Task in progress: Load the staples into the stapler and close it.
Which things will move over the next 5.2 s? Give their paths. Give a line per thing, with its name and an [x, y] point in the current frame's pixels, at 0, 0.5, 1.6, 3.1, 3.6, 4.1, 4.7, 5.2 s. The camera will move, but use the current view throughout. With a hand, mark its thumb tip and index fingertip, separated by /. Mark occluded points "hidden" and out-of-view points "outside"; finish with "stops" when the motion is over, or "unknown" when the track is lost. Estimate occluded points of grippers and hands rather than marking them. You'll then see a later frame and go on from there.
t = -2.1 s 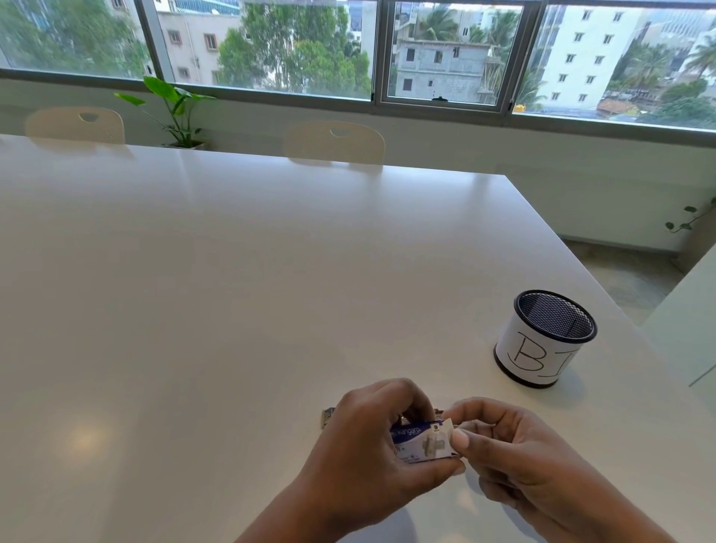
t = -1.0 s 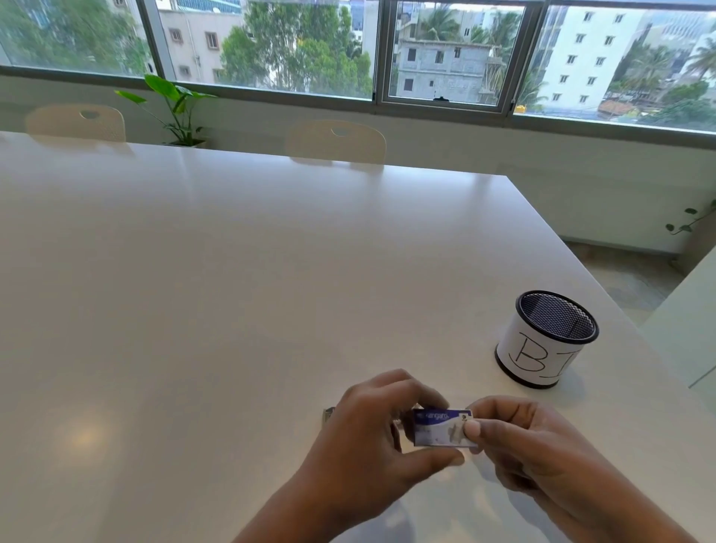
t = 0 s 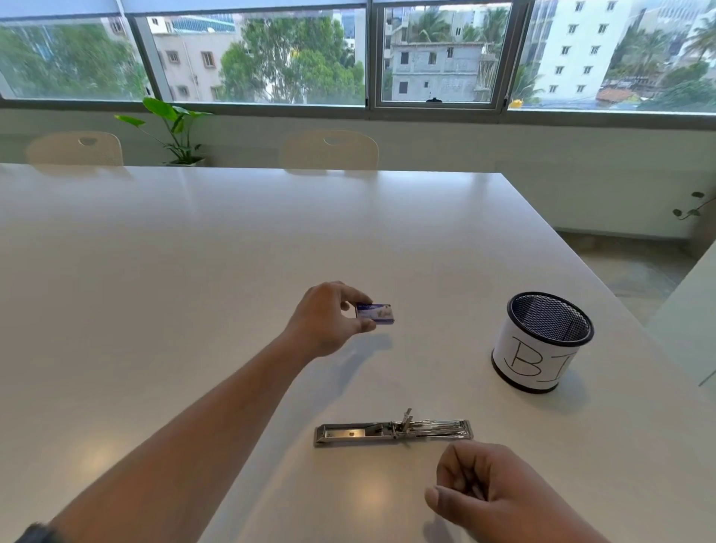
small blue and white staple box: [376, 313] [387, 333] stops
silver metal stapler: [394, 431] [394, 431] [394, 431] [400, 424] [408, 471] [412, 471] [412, 475] [411, 477]
strip of staples: hidden [477, 488] [472, 480] hidden hidden [441, 466] [432, 480] [429, 480]
left hand: [374, 321]/[372, 299] [385, 340]/[382, 321] [373, 329]/[370, 305] [417, 424]/[411, 418] [418, 471]/[419, 455] [421, 475]/[427, 461] [420, 479]/[425, 465] [419, 482]/[427, 467]
right hand: [419, 494]/[450, 505] [420, 495]/[445, 503] [458, 518]/[446, 504] [441, 495]/[446, 482] [447, 506]/[439, 472] [449, 478]/[445, 463] [445, 482]/[441, 485] [437, 493]/[430, 486]

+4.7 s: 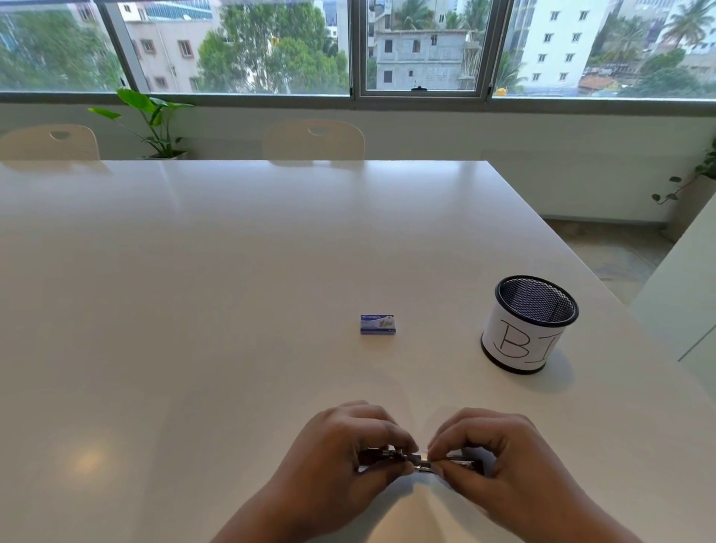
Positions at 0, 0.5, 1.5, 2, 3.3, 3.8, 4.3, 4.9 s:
right hand: [437, 463]/[433, 466] [430, 475]/[423, 468] [420, 487]/[435, 494] [428, 498]/[432, 488] [427, 490]/[418, 476] [425, 470]/[416, 466] [425, 474]/[416, 468] [423, 486]/[427, 476]

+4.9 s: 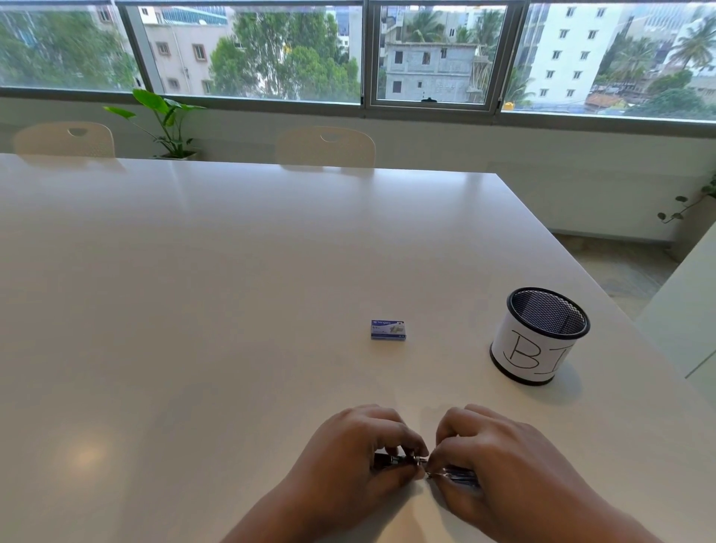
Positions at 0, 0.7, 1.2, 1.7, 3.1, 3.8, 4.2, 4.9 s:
silver metal stapler: [411, 462] [414, 464] [416, 461] [414, 462] [448, 467] [426, 455] [433, 446] [406, 448]
left hand: [422, 465]/[429, 446] [416, 463]/[425, 446] [417, 460]/[423, 444] [416, 460]/[424, 440] [450, 491]/[452, 468] [393, 443]/[404, 423] [398, 440]/[405, 415] [443, 470]/[429, 384]
right hand: [435, 491]/[438, 481] [460, 503]/[463, 487] [478, 501]/[479, 485] [474, 503]/[474, 462] [464, 495]/[460, 474] [466, 494]/[472, 477] [482, 475]/[489, 463] [433, 455]/[440, 418]

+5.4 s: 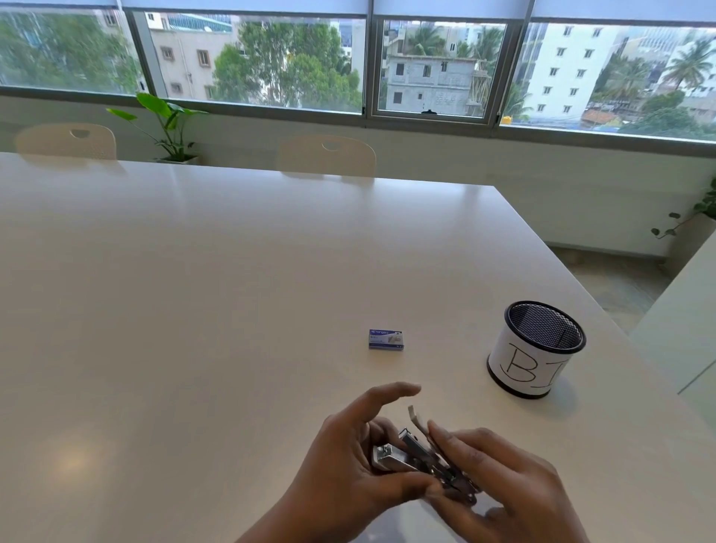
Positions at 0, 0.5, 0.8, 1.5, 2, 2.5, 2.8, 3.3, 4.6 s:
silver metal stapler: [424, 460] [436, 457] [435, 453] [435, 451] [431, 440] [426, 423] [419, 399] [409, 385] [407, 379]
left hand: [438, 488]/[420, 386] [429, 479]/[420, 410] [422, 471]/[416, 420] [426, 471]/[415, 420] [399, 460]/[408, 406] [395, 441]/[401, 386] [394, 412]/[399, 363] [386, 390]/[388, 352] [393, 385]/[393, 352]
right hand: [423, 483]/[423, 414] [437, 470]/[433, 426] [437, 464]/[430, 431] [439, 466]/[433, 435] [443, 456]/[438, 424] [448, 440]/[433, 410] [441, 411]/[425, 384] [430, 393]/[416, 369] [428, 382]/[416, 365]

